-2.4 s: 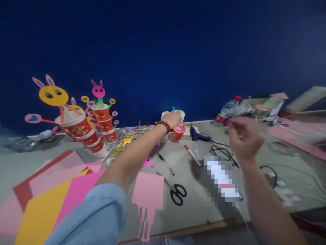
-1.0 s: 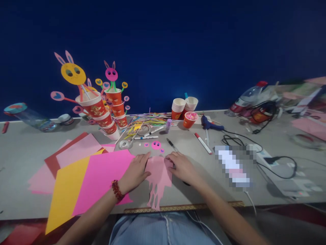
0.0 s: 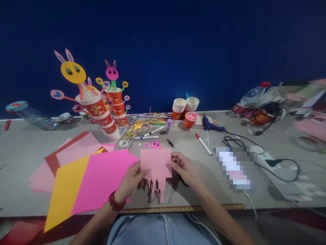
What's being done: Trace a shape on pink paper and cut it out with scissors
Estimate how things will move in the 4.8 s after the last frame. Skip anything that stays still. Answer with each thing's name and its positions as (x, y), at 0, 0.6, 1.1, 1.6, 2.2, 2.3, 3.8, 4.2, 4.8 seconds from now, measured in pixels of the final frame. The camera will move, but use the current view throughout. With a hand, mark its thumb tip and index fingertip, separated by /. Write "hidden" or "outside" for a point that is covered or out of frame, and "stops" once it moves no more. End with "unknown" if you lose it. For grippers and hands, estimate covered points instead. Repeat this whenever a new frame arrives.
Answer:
black pen: (172, 146) (176, 149) (186, 163) (177, 179) (178, 178) (175, 178) (173, 178) stops
left hand: (151, 167)/(149, 170) (144, 173)/(141, 159) (153, 182)/(157, 172) (155, 171)/(155, 172) (156, 172)/(157, 171) stops
right hand: (170, 161)/(169, 158) (181, 155)/(179, 149) (183, 159)/(177, 158) (167, 171)/(166, 171) (166, 174)/(166, 175) (164, 176)/(164, 176) (164, 175)/(164, 180) stops

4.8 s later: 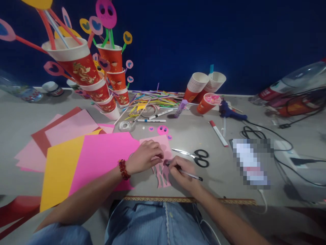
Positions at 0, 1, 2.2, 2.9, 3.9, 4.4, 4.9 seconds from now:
right hand: (173, 166)/(172, 172) (173, 169)/(176, 176) (174, 165)/(173, 171) (174, 165)/(174, 171) (175, 166)/(176, 173) (175, 166)/(178, 174) (175, 168)/(179, 175)

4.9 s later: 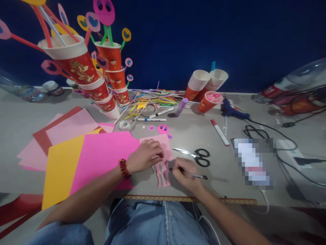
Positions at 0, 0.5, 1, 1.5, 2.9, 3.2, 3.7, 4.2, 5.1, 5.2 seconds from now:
light pink paper sheet: (162, 148) (162, 148) (162, 148) (162, 148) (156, 150) (157, 151) (157, 156) (151, 140) (145, 139) (147, 140)
black pen: (188, 174) (189, 174) (190, 174) (193, 167) (183, 161) (187, 165) (194, 174) stops
black-handled scissors: (195, 155) (195, 155) (195, 155) (195, 155) (195, 155) (195, 155) (195, 155) (196, 155) (194, 170) (186, 169)
left hand: (164, 159)/(163, 158) (164, 159)/(163, 158) (164, 158)/(163, 158) (161, 154)/(163, 158) (149, 148)/(149, 145) (156, 153)/(160, 135) (151, 159)/(146, 156) (145, 148)/(139, 155) (152, 153)/(152, 153) (153, 154)/(153, 156)
right hand: (176, 168)/(179, 175) (175, 169)/(179, 176) (176, 168)/(180, 176) (180, 159)/(177, 158) (192, 168)/(178, 164) (181, 160)/(178, 150) (176, 164)/(181, 164) (213, 164)/(204, 158) (198, 189)/(198, 181) (194, 193)/(192, 180)

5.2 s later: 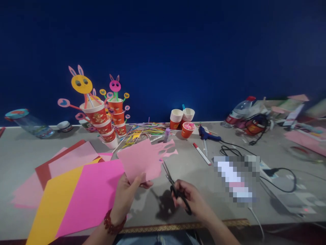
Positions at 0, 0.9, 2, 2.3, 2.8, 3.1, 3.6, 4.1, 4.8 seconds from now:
light pink paper sheet: (140, 162) (142, 168) (142, 181) (142, 183) (141, 183) (135, 182) (140, 200) (152, 197) (152, 197)
black-handled scissors: (173, 186) (167, 183) (165, 195) (164, 196) (163, 197) (160, 194) (187, 175) (186, 171) (186, 172)
small pink paper piece with holes: hidden hidden hidden hidden hidden (152, 170) (146, 171) stops
left hand: (144, 172)/(145, 175) (145, 178)/(145, 181) (146, 193)/(147, 200) (147, 195)/(148, 201) (148, 195)/(148, 202) (139, 193)/(139, 201) (130, 201)/(131, 202) (140, 168)/(141, 168) (139, 165)/(141, 168)
right hand: (175, 200)/(178, 195) (165, 194)/(172, 196) (158, 200)/(168, 202) (157, 201)/(166, 204) (155, 199)/(165, 205) (154, 200)/(166, 207) (192, 180)/(196, 181) (192, 177)/(195, 176) (192, 177)/(194, 176)

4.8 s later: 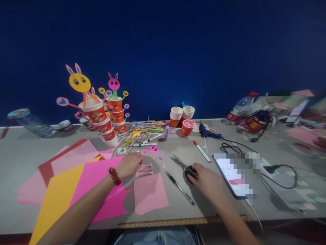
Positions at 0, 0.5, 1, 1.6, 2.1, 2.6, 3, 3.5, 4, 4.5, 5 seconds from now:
black-handled scissors: (185, 169) (189, 168) (163, 189) (162, 182) (161, 180) (162, 180) (162, 180) (163, 182) (164, 184) stops
small pink paper piece with holes: (145, 169) (151, 157) (155, 155) (158, 158) stops
left hand: (139, 163)/(141, 166) (146, 157)/(145, 156) (151, 158)/(148, 160) (156, 161)/(153, 164) (155, 161)/(153, 164) (156, 161)/(153, 164) (156, 161)/(153, 164) (157, 162)/(153, 165) stops
right hand: (191, 174)/(194, 173) (187, 173)/(191, 173) (161, 200)/(168, 200) (160, 188)/(164, 191) (160, 185)/(163, 189) (161, 185)/(163, 190) (161, 185)/(164, 191) (160, 186)/(165, 192) (160, 190)/(167, 193) (161, 189)/(167, 193) (163, 191)/(169, 195)

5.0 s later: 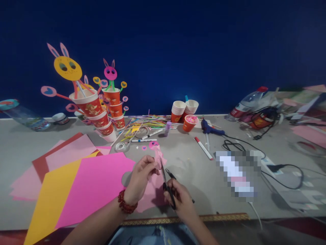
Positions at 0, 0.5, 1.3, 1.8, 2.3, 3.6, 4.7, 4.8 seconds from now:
black-handled scissors: (166, 184) (167, 184) (169, 186) (170, 186) (171, 186) stops
small pink paper piece with holes: (159, 159) (159, 159) (160, 161) (161, 161) (161, 162) (162, 163) (162, 166) (161, 167)
right hand: (163, 190)/(169, 193) (163, 192)/(171, 195) (166, 192)/(173, 196) (167, 194)/(176, 196) (169, 194)/(178, 197) (170, 196)/(179, 196) stops

